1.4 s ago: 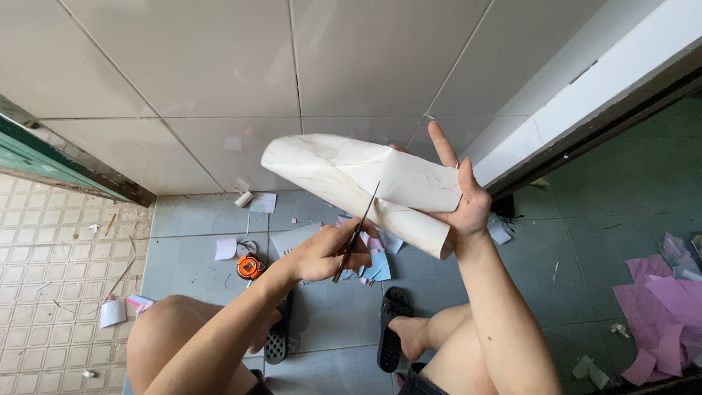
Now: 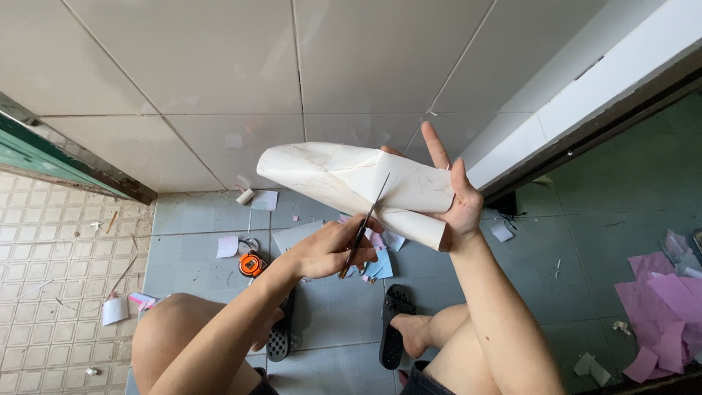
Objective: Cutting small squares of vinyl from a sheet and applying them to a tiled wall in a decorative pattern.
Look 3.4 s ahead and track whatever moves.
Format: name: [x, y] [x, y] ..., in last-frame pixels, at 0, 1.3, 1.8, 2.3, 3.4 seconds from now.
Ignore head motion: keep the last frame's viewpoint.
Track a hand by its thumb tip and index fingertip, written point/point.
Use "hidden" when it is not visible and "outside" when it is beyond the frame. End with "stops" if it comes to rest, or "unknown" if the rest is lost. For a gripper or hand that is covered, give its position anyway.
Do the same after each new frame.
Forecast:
white marble-pattern vinyl sheet: [358, 189] [352, 193] [351, 196] [352, 194] [339, 237]
dark-handled scissors: [363, 225] [364, 220] [362, 222] [361, 220] [360, 249]
left hand: [374, 251]/[378, 235] [371, 244]/[376, 241] [371, 244]/[376, 242] [369, 239]/[375, 238] [369, 247]/[372, 256]
right hand: [462, 158]/[427, 123] [453, 161]/[417, 129] [450, 162]/[412, 131] [443, 162]/[407, 133] [388, 205]/[374, 203]

